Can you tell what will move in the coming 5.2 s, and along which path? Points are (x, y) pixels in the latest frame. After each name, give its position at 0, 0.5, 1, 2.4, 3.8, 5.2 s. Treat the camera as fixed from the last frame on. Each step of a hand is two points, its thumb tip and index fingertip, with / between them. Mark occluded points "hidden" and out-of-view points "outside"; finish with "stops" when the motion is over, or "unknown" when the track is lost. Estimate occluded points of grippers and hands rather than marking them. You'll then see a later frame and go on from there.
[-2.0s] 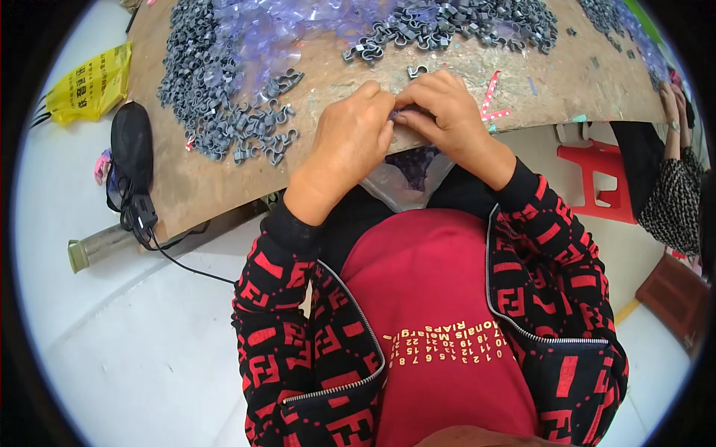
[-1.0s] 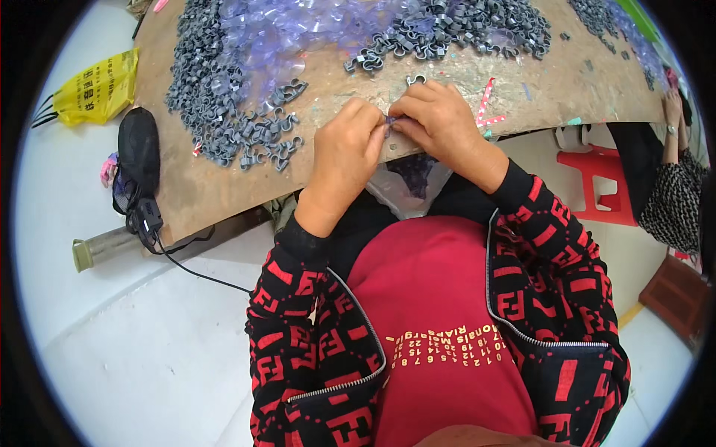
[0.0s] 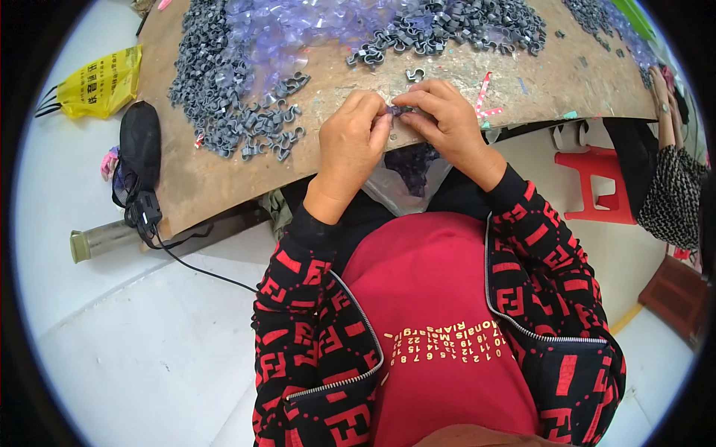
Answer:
translucent purple suction cup: hidden hidden hidden (301, 63) (401, 80) (406, 97)
left hand: (387, 116)/(380, 113) (387, 115)/(381, 111) (422, 176)/(416, 163) (298, 52)/(293, 47) (381, 79)/(388, 76) (400, 99)/(409, 92)
right hand: (407, 115)/(400, 100) (404, 105)/(401, 92) (425, 82)/(420, 65) (416, 90)/(404, 81) (428, 80)/(420, 65) (433, 88)/(423, 71)

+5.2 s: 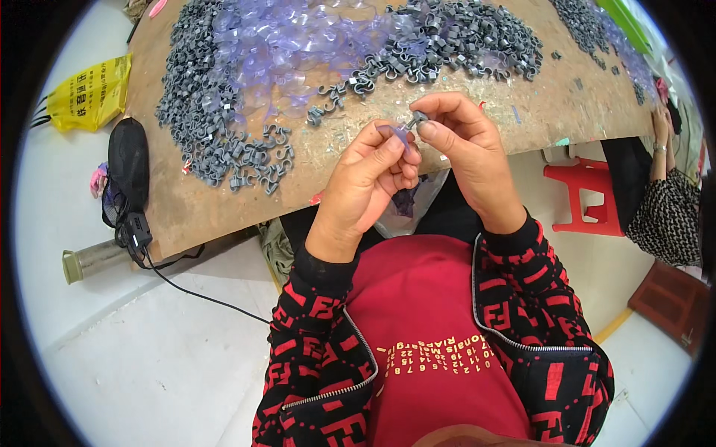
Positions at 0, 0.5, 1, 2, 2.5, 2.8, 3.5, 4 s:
gray plastic clip: (417, 120) (426, 114) (417, 126) (409, 138) (408, 145) (408, 141) (407, 146) (410, 154)
translucent purple suction cup: (397, 134) (396, 135) (399, 139) (401, 149) (398, 152) (389, 150) (393, 158) (395, 158)
left hand: (391, 138)/(401, 129) (391, 136)/(402, 125) (395, 140)/(405, 126) (388, 142)/(393, 147) (391, 153)/(393, 146) (382, 150)/(383, 147) (382, 152)/(387, 156) (390, 160)/(391, 160)
right hand: (426, 128)/(416, 108) (430, 127)/(424, 104) (423, 136)/(416, 113) (426, 140)/(419, 130) (424, 153)/(413, 134) (418, 151)/(403, 126) (415, 161)/(405, 141) (414, 155)/(410, 147)

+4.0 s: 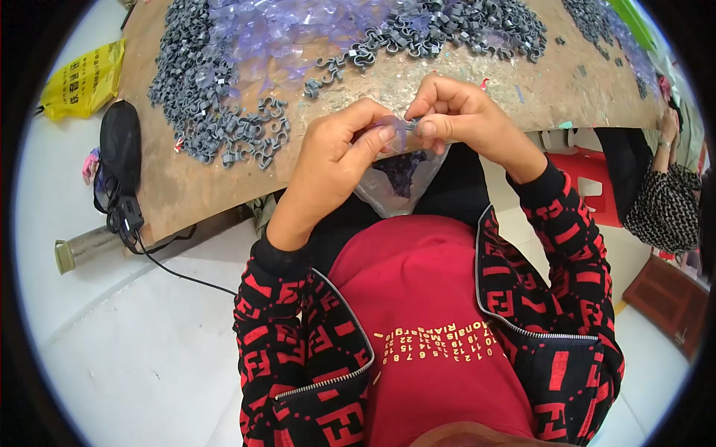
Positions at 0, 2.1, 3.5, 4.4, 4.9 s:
gray plastic clip: (412, 125) (401, 113) (402, 104) (402, 109) (405, 109)
translucent purple suction cup: (396, 130) (394, 117) (393, 105) (394, 108) (398, 111)
left hand: (391, 131)/(392, 132) (395, 121)/(393, 110) (391, 111)/(389, 98) (392, 111)/(390, 100) (396, 113)/(390, 104)
right hand: (417, 126)/(412, 119) (411, 115)/(406, 101) (408, 112)/(404, 96) (411, 111)/(406, 98) (411, 116)/(409, 105)

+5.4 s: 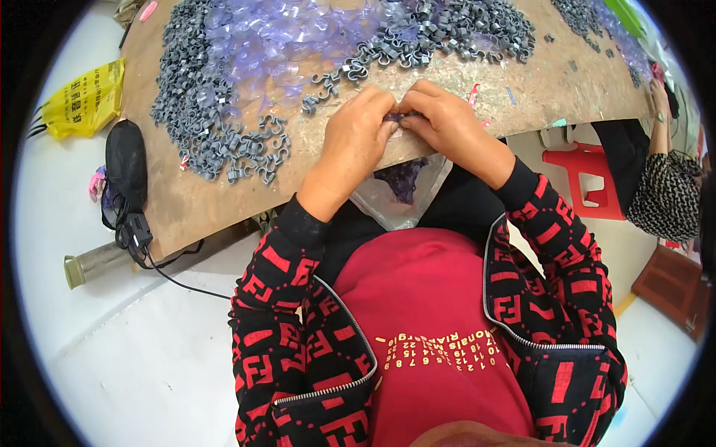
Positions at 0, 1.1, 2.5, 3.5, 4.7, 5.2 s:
translucent purple suction cup: hidden hidden (362, 124) (380, 126) (375, 133) (380, 143)
gray plastic clip: hidden hidden (402, 86) (398, 105) (386, 136) (387, 135)
left hand: (391, 124)/(388, 113) (272, 110)/(261, 103) (341, 117)/(345, 118) (379, 136)/(371, 130) (376, 143)/(368, 140) (375, 150)/(370, 146)
right hand: (407, 122)/(401, 109) (425, 115)/(417, 105) (400, 95)/(398, 75) (410, 109)/(405, 94) (401, 136)/(388, 124) (403, 153)/(387, 145)

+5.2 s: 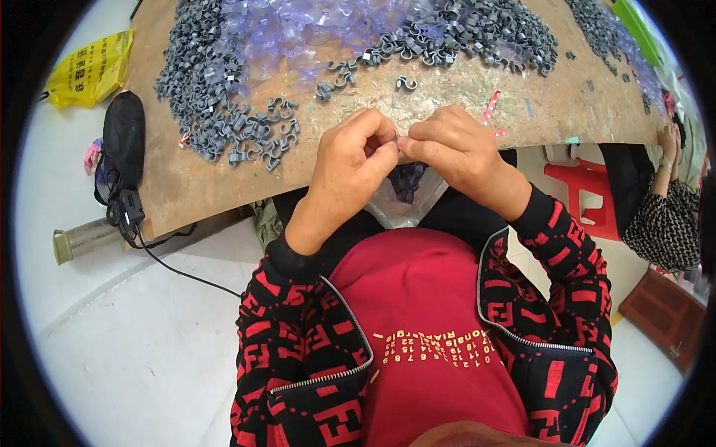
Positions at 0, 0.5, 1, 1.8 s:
translucent purple suction cup: (396, 140) (393, 129) (395, 123) (396, 129)
left hand: (389, 145)/(385, 142) (389, 135)/(384, 128) (390, 137)/(385, 126) (397, 140)/(393, 125)
right hand: (418, 152)/(404, 143) (411, 137)/(406, 120) (412, 127)/(407, 114) (409, 129)/(407, 116)

